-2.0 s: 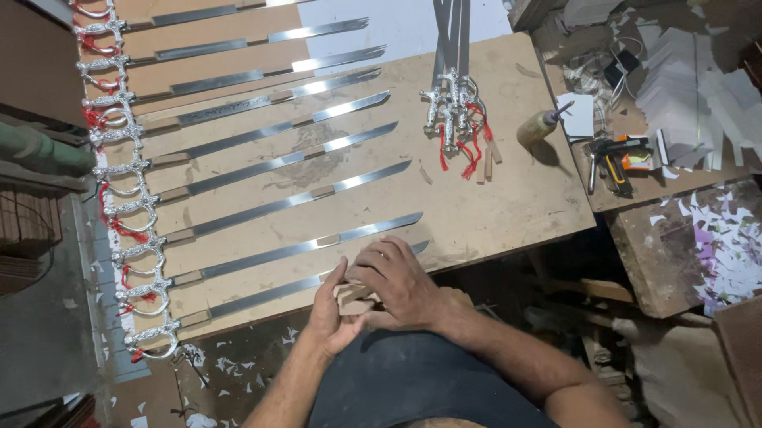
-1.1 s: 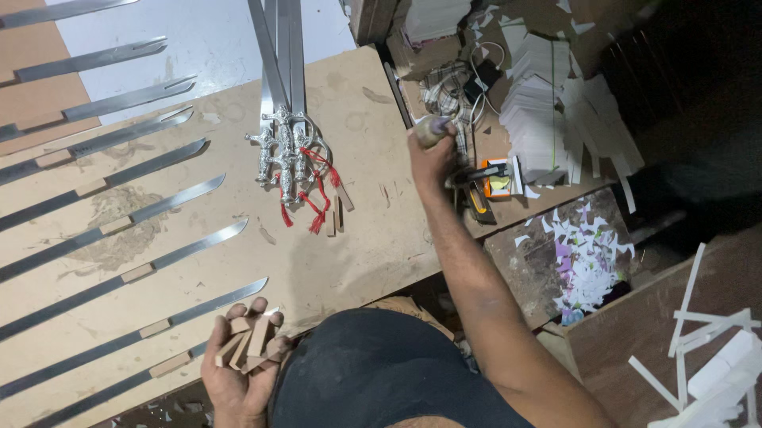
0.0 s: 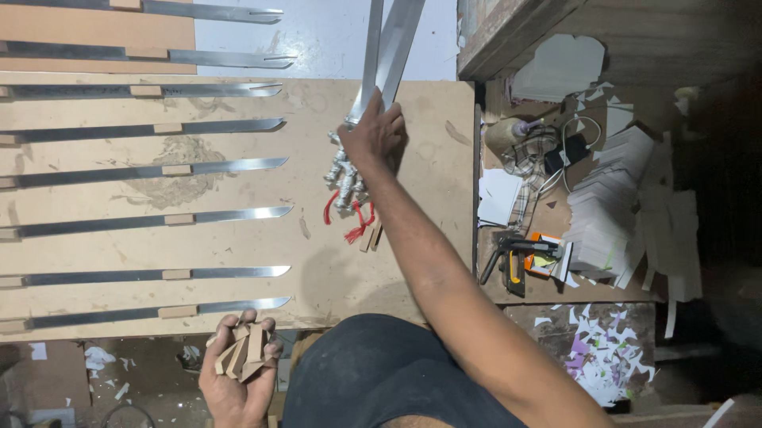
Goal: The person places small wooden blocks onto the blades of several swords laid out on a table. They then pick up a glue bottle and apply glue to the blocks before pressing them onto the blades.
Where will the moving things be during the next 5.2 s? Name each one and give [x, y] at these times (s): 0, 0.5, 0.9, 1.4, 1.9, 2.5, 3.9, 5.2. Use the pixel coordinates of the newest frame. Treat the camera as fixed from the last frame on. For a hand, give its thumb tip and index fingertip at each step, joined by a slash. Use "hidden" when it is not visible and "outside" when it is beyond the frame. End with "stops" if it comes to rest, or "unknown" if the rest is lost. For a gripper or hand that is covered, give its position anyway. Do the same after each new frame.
silver sword with red tassel: [370, 74] [421, 104] [338, 170] [322, 180] stops
silver sword with red tassel: [391, 74] [429, 102] [407, 145] [407, 145] [407, 145] [407, 145] [437, 116] [363, 190]
silver sword with red tassel: hidden [450, 101] [445, 139] stops
bunch of small wooden blocks: [243, 351] [220, 360] [230, 364] [241, 361] [274, 336] [330, 306] [282, 355] [291, 353]
left hand: [220, 335]/[234, 326] [199, 344]/[213, 331] [215, 340]/[228, 334] [233, 337]/[246, 333] [261, 305]/[278, 305] [309, 273]/[332, 273] [257, 343]/[268, 333] [289, 328]/[300, 314]
right hand: [343, 130]/[383, 86] [404, 183]/[431, 169] [343, 256]/[341, 243] [340, 276]/[329, 263] [371, 260]/[358, 245] [376, 265]/[377, 249] [419, 195]/[436, 178] [316, 283]/[342, 249]

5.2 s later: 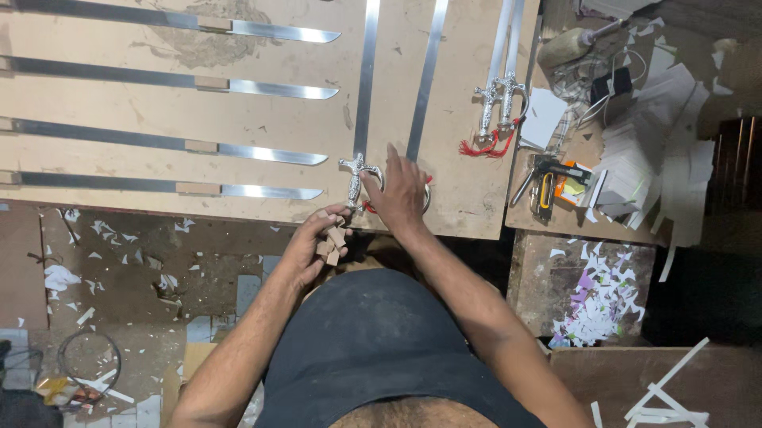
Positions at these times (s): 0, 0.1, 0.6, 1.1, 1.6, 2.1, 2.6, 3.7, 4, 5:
silver sword with red tassel: [366, 83] [366, 83] [345, 83] [319, 85] [318, 96] stops
silver sword with red tassel: [426, 83] [423, 84] [423, 84] [423, 84] [421, 90] [393, 91] [363, 93] [364, 97] stops
silver sword with red tassel: [499, 45] [499, 45] [499, 45] [499, 45] [499, 45] [499, 45] [499, 45] [499, 45] [499, 45] [448, 110]
bunch of small wooden blocks: [332, 244] [333, 244] [277, 269] [261, 280] [276, 261] [291, 260] [293, 267] [295, 264] [294, 265] [316, 247]
left hand: [333, 218]/[343, 209] [334, 218]/[343, 209] [272, 246]/[283, 234] [252, 262]/[261, 248] [271, 238]/[281, 224] [288, 235]/[299, 224] [291, 242]/[300, 231] [292, 241]/[299, 231] [291, 242]/[298, 231] [305, 221]/[318, 220]
right hand: [362, 179]/[393, 147] [348, 158]/[381, 126] [329, 155]/[349, 124] [303, 153]/[322, 124] [395, 175]/[430, 150] [369, 176]/[387, 149] [353, 175]/[368, 148] [352, 173]/[368, 145] [355, 178]/[370, 151] [407, 212]/[434, 192]

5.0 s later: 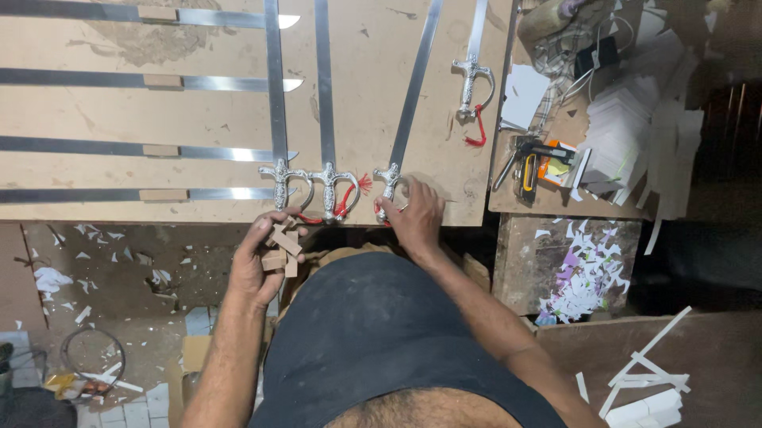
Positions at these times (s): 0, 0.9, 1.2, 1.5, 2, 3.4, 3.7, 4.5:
silver sword with red tassel: [413, 90] [376, 99] [370, 73] stops
silver sword with red tassel: [476, 36] [476, 36] [476, 36] [474, 51] [427, 99] [424, 63] stops
bunch of small wooden blocks: [282, 248] [282, 256] [276, 258] [274, 258] [263, 246] [333, 215] [290, 200] [223, 129]
left hand: [267, 223]/[282, 219] [266, 228]/[285, 229] [255, 229]/[278, 233] [251, 227]/[275, 230] [237, 218]/[261, 218] [323, 195]/[328, 185] [294, 196]/[288, 180] [205, 118]/[196, 98]
right hand: [380, 202]/[406, 178] [370, 200]/[385, 178] [403, 161]/[423, 146] [455, 103]/[470, 86] [404, 209]/[421, 189] [345, 201]/[339, 181] [303, 186]/[301, 166] [255, 142]/[257, 128]

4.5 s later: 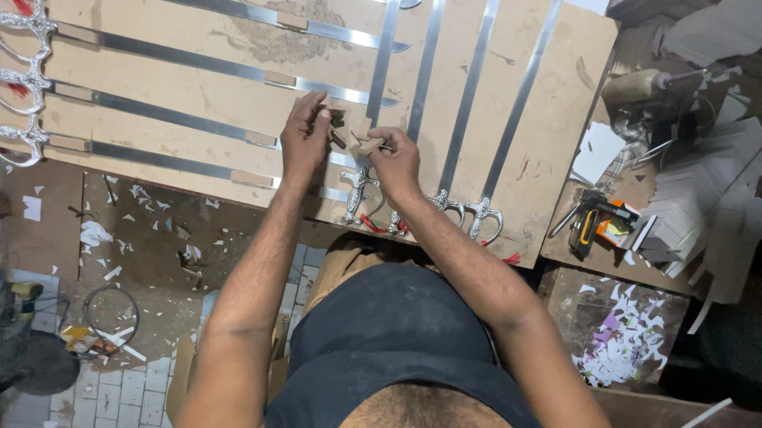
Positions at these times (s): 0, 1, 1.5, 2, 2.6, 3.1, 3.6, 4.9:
yellowish glue bottle with purple nozzle: [633, 87] [633, 87] [633, 87] [685, 81] [578, 207] [589, 207] [623, 240] [571, 267]
small wooden block: [370, 145] [498, 261] [555, 291] [508, 285] [508, 303] [470, 286] [404, 270] [397, 271]
left hand: [326, 117]/[324, 97] [492, 293]/[497, 232] [556, 327]/[542, 263] [526, 316]/[482, 259] [529, 330]/[489, 275] [489, 321]/[441, 262] [419, 307]/[357, 229] [397, 314]/[353, 200]
right hand: [365, 147]/[369, 134] [517, 244]/[491, 251] [643, 109]/[703, 93] [685, 88]/[730, 75] [607, 219]/[591, 196] [615, 227]/[621, 191] [655, 300]/[631, 230] [554, 309]/[593, 248]

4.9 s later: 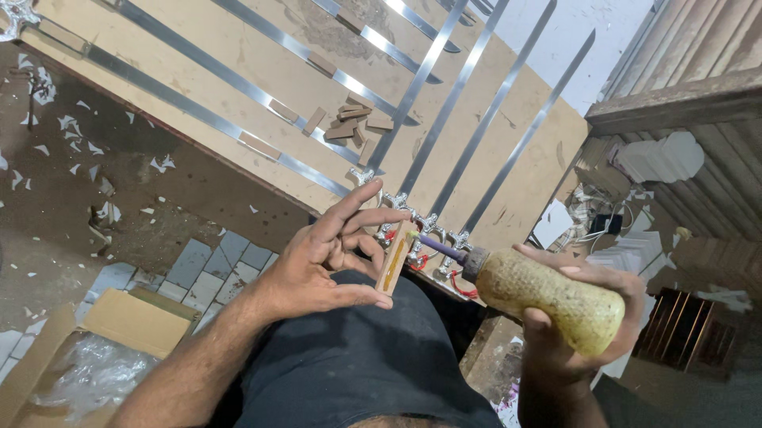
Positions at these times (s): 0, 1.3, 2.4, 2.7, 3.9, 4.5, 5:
yellowish glue bottle with purple nozzle: [543, 295] [632, 265] [510, 242] [522, 240] stops
small wooden block: [395, 259] [470, 293] [425, 189] [423, 160] [448, 56] stops
left hand: [381, 302]/[376, 180] [450, 329]/[451, 226] [423, 224]/[406, 149] [413, 202]/[412, 117] [314, 185]/[291, 122] [314, 180]/[303, 129] [371, 136]/[372, 122]
right hand: [544, 314]/[577, 274] [634, 286]/[654, 256] [494, 252]/[502, 251] [485, 255]/[497, 263] [434, 69]/[444, 76] [435, 66]/[449, 79] [486, 225]/[504, 222]

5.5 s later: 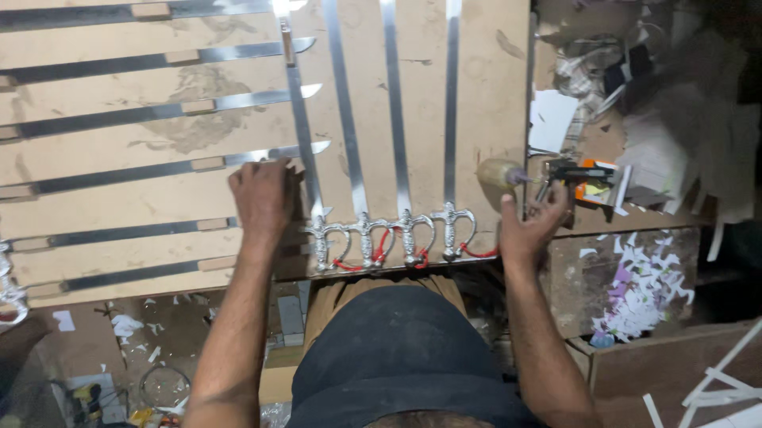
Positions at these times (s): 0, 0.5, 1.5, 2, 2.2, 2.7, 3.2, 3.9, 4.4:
yellowish glue bottle with purple nozzle: [500, 176] [524, 173] [737, 323] [723, 316] [732, 323] [723, 334] [732, 317] [738, 320] [720, 257]
small wooden block: [331, 193] [374, 218] [511, 282] [513, 287] [512, 291] [509, 291] [513, 295] [513, 294] [500, 279]
left hand: [293, 177]/[287, 162] [369, 224]/[357, 198] [513, 312]/[504, 245] [517, 316]/[511, 251] [517, 320]/[510, 254] [511, 322]/[502, 255] [516, 325]/[508, 256] [513, 325]/[505, 258] [505, 313]/[492, 242]
right hand: [506, 199]/[557, 182] [497, 181]/[523, 158] [713, 338]/[738, 252] [697, 326]/[740, 253] [692, 319]/[743, 248] [691, 338]/[727, 258] [700, 322]/[751, 246] [711, 330]/[744, 247] [703, 249]/[702, 199]

